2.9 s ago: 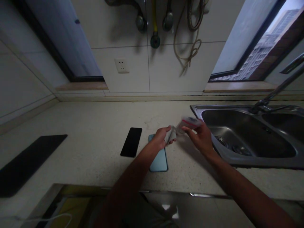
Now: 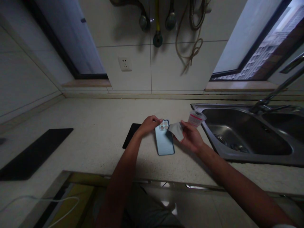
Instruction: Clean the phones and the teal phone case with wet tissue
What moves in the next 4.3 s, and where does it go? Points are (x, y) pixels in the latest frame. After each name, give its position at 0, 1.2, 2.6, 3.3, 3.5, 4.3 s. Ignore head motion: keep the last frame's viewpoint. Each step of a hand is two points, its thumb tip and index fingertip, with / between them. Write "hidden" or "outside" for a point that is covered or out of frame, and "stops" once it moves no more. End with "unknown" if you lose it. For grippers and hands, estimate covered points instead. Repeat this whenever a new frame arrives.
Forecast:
teal phone case: (164, 137) (164, 130) hidden (170, 140) (170, 139) (174, 144)
white wet tissue: hidden (163, 131) (168, 130) (177, 121) (166, 130) (170, 129)
left hand: (161, 120)/(159, 124) (156, 115)/(166, 119) unknown

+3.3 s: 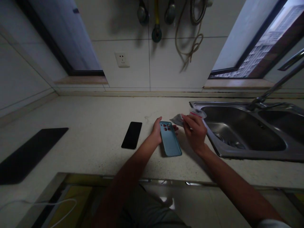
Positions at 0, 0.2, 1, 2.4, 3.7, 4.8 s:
teal phone case: (170, 139) (170, 138) (174, 142) (175, 145) (164, 133) (162, 128)
white wet tissue: (178, 120) (166, 129) (170, 128) (171, 128) (173, 143) (166, 130)
left hand: (162, 118)/(171, 121) (163, 118)/(170, 120) (167, 120)/(168, 126) (168, 120)/(172, 129) (153, 113)/(164, 116) (154, 110)/(160, 118)
right hand: (181, 121)/(177, 117) (170, 131)/(164, 126) (173, 129)/(169, 129) (174, 129)/(172, 131) (175, 140)/(176, 143) (166, 139)/(168, 136)

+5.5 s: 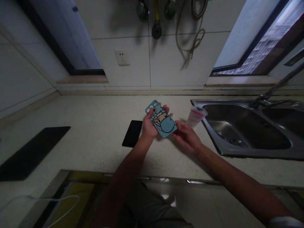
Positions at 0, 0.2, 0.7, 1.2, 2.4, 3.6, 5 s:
teal phone case: (161, 119) (161, 119) (161, 121) (168, 126) (172, 133) (173, 132) (166, 125)
white wet tissue: (168, 132) (169, 133) (170, 136) (170, 125) (170, 126) (174, 124) (167, 128)
left hand: (152, 109)/(160, 104) (152, 108)/(159, 105) (150, 108)/(160, 104) (159, 111)/(170, 112) (166, 114)/(175, 123) (169, 115)/(182, 122) (157, 112)/(174, 113)
right hand: (177, 125)/(177, 126) (176, 123)/(177, 124) (174, 130)/(172, 128) (174, 126)/(171, 123) (173, 126)/(170, 126) (181, 121)/(178, 122) (173, 129)/(172, 128)

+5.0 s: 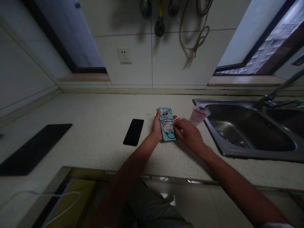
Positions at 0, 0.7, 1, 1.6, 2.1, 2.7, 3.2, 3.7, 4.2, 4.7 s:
white wet tissue: (169, 127) (164, 139) (162, 142) (164, 136) (166, 134) (165, 136) (164, 140) (165, 140) (167, 133) (166, 137)
left hand: (159, 111)/(175, 112) (160, 111)/(174, 113) (158, 111)/(171, 112) (156, 110)/(169, 110) (159, 111)/(174, 112) (162, 113)/(175, 116) (162, 112)/(175, 116) (163, 113)/(176, 114) (164, 112)/(178, 114) unknown
right hand: (175, 128)/(173, 127) (167, 136)/(166, 136) (166, 138)/(167, 140) (169, 134)/(170, 135) (170, 131)/(171, 132) (169, 133)/(168, 133) (167, 136)/(165, 135) (168, 135)/(164, 133) (173, 130)/(169, 129) (171, 133)/(166, 131)

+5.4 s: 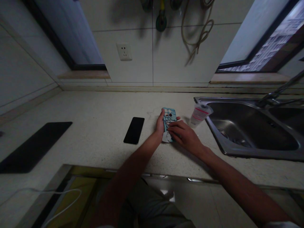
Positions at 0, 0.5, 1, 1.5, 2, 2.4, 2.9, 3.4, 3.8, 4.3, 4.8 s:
white wet tissue: (167, 137) (167, 134) (166, 136) (164, 141) (167, 144) (172, 133) (165, 144) (175, 142) (172, 143) (169, 145) (168, 144)
left hand: (164, 111)/(180, 113) (164, 111)/(178, 114) (164, 111)/(179, 113) (163, 110)/(176, 113) (159, 109)/(173, 110) (159, 109)/(172, 110) (156, 109)/(170, 110) stops
right hand: (171, 132)/(166, 131) (172, 131)/(169, 130) (171, 132)/(168, 131) (169, 137)/(165, 136) (172, 141)/(172, 143) (176, 132)/(178, 133) (168, 141)/(167, 141) (175, 136)/(174, 135) (173, 137)/(171, 137) (169, 139)/(167, 136) (169, 138)/(169, 136)

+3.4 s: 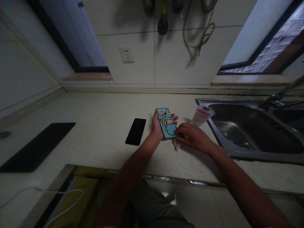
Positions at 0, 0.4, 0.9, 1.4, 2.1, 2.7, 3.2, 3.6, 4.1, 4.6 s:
white wet tissue: (177, 144) (173, 145) (170, 146) (169, 146) (170, 147) (170, 147) (170, 147) (169, 147) (170, 146) (175, 144)
left hand: (156, 110)/(170, 111) (157, 111)/(170, 112) (158, 111)/(171, 113) (158, 111)/(171, 113) (159, 111)/(171, 114) (159, 111)/(172, 113) (159, 111)/(172, 113) (160, 111)/(172, 113) (160, 110)/(173, 113) (164, 110)/(176, 113)
right hand: (177, 138)/(175, 136) (175, 138)/(172, 139) (171, 140)/(169, 138) (170, 140)/(170, 137) (171, 142)/(170, 139) (172, 140)/(170, 138) (171, 141)/(169, 140) (170, 141)/(167, 141) (170, 140)/(169, 137) (173, 133)/(171, 133)

